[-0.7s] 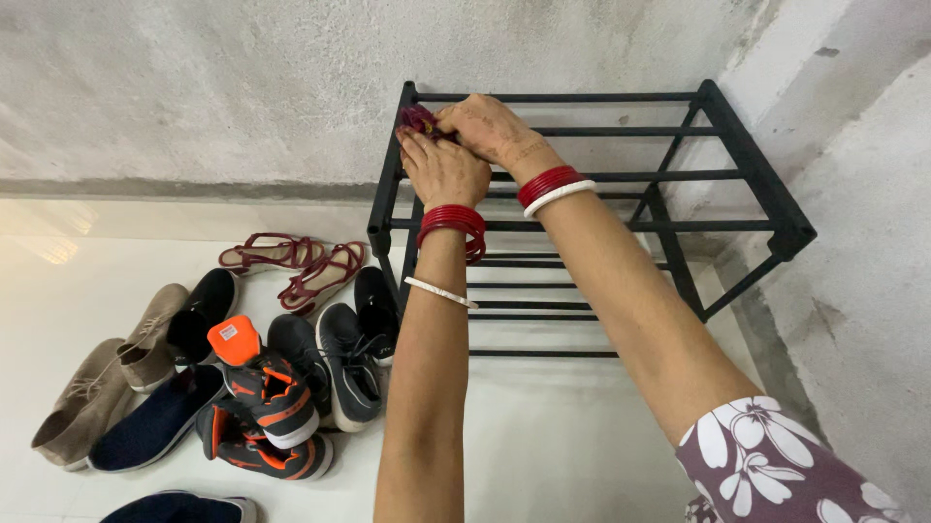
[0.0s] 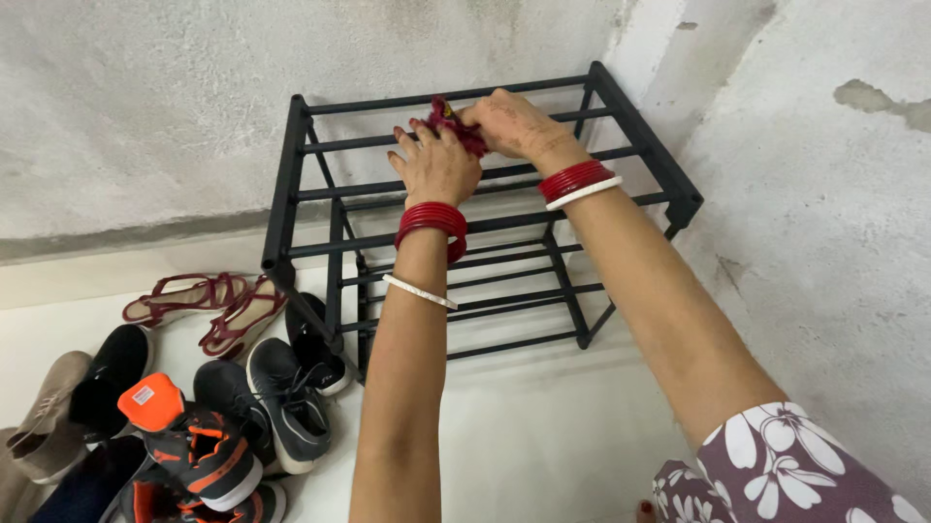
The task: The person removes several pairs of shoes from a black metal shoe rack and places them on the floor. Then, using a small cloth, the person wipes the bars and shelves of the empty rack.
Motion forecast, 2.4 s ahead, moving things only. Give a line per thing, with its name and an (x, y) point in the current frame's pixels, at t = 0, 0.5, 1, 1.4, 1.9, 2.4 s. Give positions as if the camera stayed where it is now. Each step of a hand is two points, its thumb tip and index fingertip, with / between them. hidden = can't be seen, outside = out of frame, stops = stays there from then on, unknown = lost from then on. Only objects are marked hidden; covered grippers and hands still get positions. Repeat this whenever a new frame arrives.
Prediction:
small maroon cloth: (455, 126) (575, 117) (483, 127) (565, 102) (517, 111) (558, 146)
left hand: (465, 155)/(438, 126) (485, 155)/(466, 124) (471, 158)/(457, 123) stops
right hand: (476, 132)/(465, 131) (600, 120)/(578, 103) (502, 142)/(485, 120) (574, 136)/(570, 106) (541, 139)/(524, 120) (574, 165)/(555, 150)

